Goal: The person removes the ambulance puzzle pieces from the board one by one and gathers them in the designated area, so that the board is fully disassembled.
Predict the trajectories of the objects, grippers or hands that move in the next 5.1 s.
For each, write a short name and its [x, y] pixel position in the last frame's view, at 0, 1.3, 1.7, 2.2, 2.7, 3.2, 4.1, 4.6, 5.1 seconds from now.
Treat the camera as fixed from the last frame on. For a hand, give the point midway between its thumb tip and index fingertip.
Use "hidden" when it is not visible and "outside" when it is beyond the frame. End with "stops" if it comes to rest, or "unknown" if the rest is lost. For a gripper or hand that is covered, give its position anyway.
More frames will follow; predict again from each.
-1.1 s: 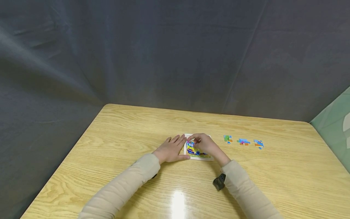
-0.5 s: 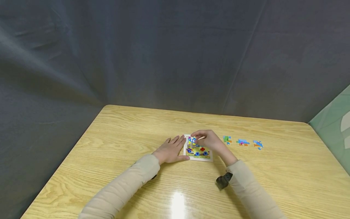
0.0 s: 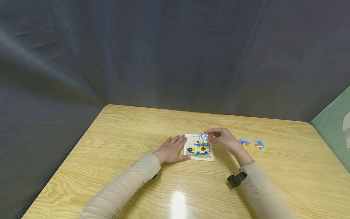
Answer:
blue and white puzzle piece with ambulance windshield: [203, 138] [230, 146] [231, 148] stops
right hand: [210, 136] [236, 145] [238, 148] [238, 148] [239, 147] [228, 143] [203, 147] stops

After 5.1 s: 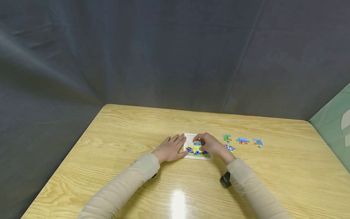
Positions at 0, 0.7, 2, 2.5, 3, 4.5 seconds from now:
yellow puzzle piece with window and siren: [197, 144] [198, 144] [202, 143] [214, 143] [223, 144] hidden
right hand: [200, 146] [201, 145] [207, 139] [219, 139] [228, 140] unknown

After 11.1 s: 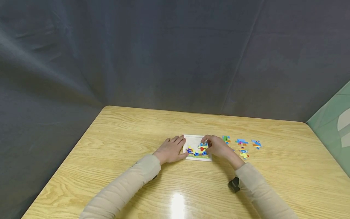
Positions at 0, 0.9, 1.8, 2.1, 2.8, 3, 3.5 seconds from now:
puzzle piece with red cross and blue windows: [203, 147] [222, 142] [250, 147] [256, 150] [260, 154] stops
right hand: [208, 147] [227, 140] [258, 145] [264, 148] [269, 151] stops

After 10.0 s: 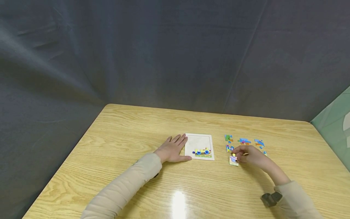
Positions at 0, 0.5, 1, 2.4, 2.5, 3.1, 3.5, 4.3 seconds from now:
right hand: [240, 157] [240, 158] [240, 157] [206, 152] stops

